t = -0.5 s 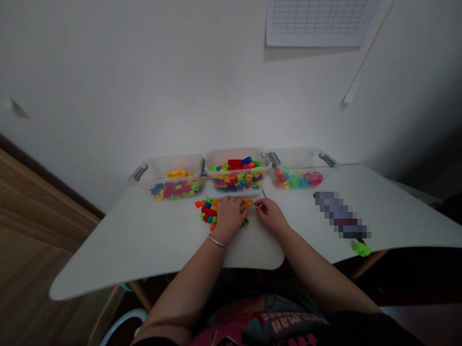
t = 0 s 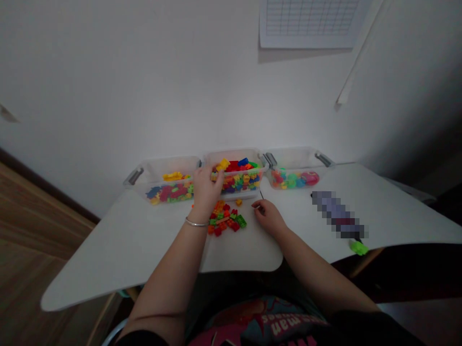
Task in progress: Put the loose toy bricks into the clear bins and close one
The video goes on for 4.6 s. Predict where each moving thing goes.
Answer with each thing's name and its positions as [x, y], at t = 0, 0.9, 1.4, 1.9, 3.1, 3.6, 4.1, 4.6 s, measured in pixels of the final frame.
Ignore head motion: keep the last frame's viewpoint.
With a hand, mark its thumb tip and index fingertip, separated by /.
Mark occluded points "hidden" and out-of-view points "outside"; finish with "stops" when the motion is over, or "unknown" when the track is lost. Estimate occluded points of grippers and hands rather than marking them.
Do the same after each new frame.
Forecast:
small yellow toy brick: [239, 202] [239, 202] [239, 202] [239, 203] [261, 154] hidden hidden hidden
left hand: [221, 172]/[219, 165] [217, 165]/[211, 157] [248, 218]/[245, 201] [236, 222]/[236, 207] [235, 219]/[235, 207] [227, 214]/[222, 204] [218, 212]/[213, 200] [220, 214]/[214, 204]
right hand: [256, 211]/[252, 208] [255, 211]/[251, 211] [256, 211]/[251, 209] [248, 211]/[239, 201] [259, 156]/[260, 150] [249, 158]/[246, 156] [238, 215]/[233, 206] [244, 222]/[236, 213]

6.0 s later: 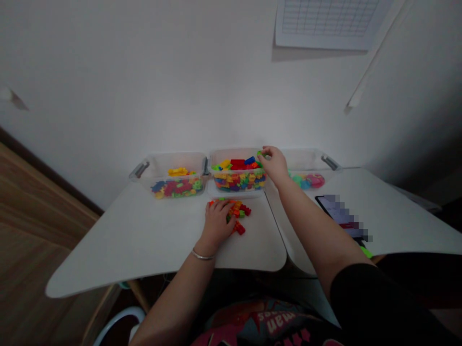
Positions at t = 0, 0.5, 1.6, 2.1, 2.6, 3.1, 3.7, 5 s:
green toy brick: [260, 154] [266, 164] stops
small red toy brick: [243, 208] [243, 208] [247, 208] [248, 206] [260, 171] [259, 159] hidden hidden
small red toy brick: [248, 211] [248, 211] [248, 211] [248, 211] [248, 211] [248, 211] [254, 208] [267, 177]
right hand: [259, 156]/[260, 154] [261, 165]/[258, 158] [248, 212]/[242, 206] [250, 209]/[247, 208] [262, 175]/[262, 174] [258, 159]/[258, 157] [250, 209]/[247, 206] [263, 177]/[264, 176]

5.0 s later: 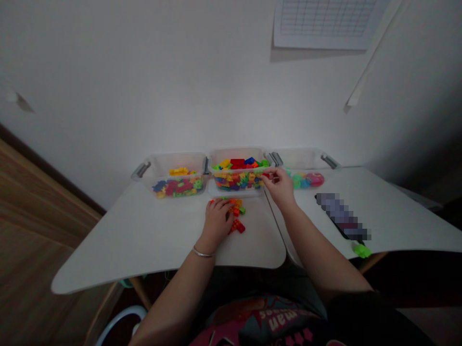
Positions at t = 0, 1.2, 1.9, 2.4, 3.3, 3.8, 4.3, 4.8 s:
square yellow toy brick: hidden hidden hidden hidden [241, 203] [241, 203] [246, 205] [252, 200]
left hand: [232, 213]/[235, 206] [231, 213]/[235, 206] [232, 212]/[236, 205] [233, 213]/[237, 207] [232, 213]/[235, 205] [228, 210]/[229, 201] [217, 204]/[217, 198] [218, 205]/[216, 197]
right hand: [262, 176]/[263, 174] [239, 205]/[232, 200] [243, 209]/[245, 204] [245, 210]/[242, 207] [255, 155]/[253, 154] [245, 190]/[238, 189] [250, 208]/[244, 203] [253, 204]/[250, 197]

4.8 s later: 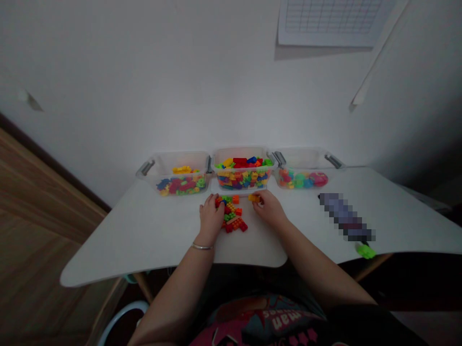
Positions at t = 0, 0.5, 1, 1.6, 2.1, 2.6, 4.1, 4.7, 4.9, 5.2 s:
square yellow toy brick: [254, 199] [264, 142] [249, 159] [249, 159] [249, 159] [249, 159] hidden hidden hidden hidden
orange toy brick: [236, 199] [236, 199] [236, 199] [236, 198] [246, 201] [256, 205] [248, 158] stops
red toy brick: [243, 227] [243, 227] [243, 227] [243, 227] [243, 227] [243, 227] [243, 227] [247, 217] [248, 216] [252, 210]
right hand: [256, 203]/[252, 196] [261, 148]/[264, 143] [260, 150]/[262, 143] [248, 208]/[231, 201] [244, 204]/[236, 202] [256, 205]/[248, 203] [239, 208]/[233, 205] [248, 213]/[243, 210] [245, 218]/[243, 211] [252, 213]/[247, 209]

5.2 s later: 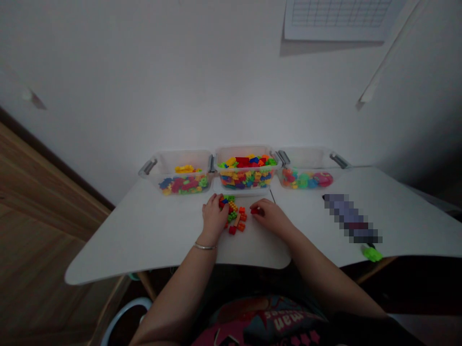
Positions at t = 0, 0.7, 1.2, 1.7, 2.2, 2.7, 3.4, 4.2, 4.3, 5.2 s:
red toy brick: [255, 210] [248, 152] hidden hidden hidden hidden hidden hidden hidden hidden
orange toy brick: [242, 210] [242, 210] [242, 210] [242, 210] [245, 208] [263, 176] [265, 152] hidden hidden hidden
orange toy brick: hidden hidden hidden hidden hidden hidden hidden [218, 201] [217, 201] [209, 164]
left hand: [225, 204]/[222, 195] [225, 205]/[222, 195] [225, 204]/[222, 195] [225, 204]/[222, 195] [225, 204]/[222, 195] [225, 204]/[222, 195] [225, 205]/[222, 195] [212, 203]/[215, 196] [212, 204]/[216, 197] [209, 166]/[207, 162]
right hand: [256, 213]/[251, 210] [247, 154]/[247, 152] [249, 177]/[244, 175] [252, 215]/[240, 209] [252, 212]/[242, 206] [262, 180]/[264, 175] [261, 154]/[261, 151] [247, 208]/[242, 206] [247, 208]/[242, 206] [249, 204]/[243, 203]

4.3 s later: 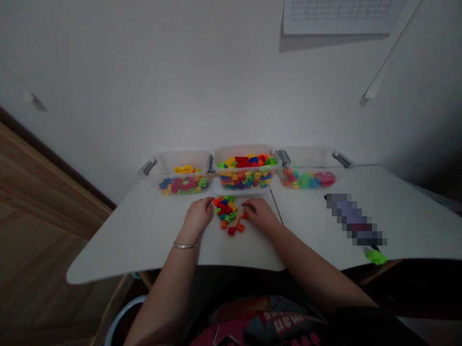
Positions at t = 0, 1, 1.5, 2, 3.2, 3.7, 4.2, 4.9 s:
orange toy brick: [216, 202] [206, 164] [219, 152] hidden hidden hidden hidden hidden
orange toy brick: [221, 199] [221, 199] [221, 199] [221, 199] [215, 200] [214, 158] hidden hidden
left hand: [211, 205]/[215, 198] [207, 166]/[205, 162] [223, 156]/[221, 154] [215, 166]/[216, 165] [215, 203]/[216, 200] [214, 160]/[212, 155] [221, 157]/[220, 153] [230, 200]/[232, 195]

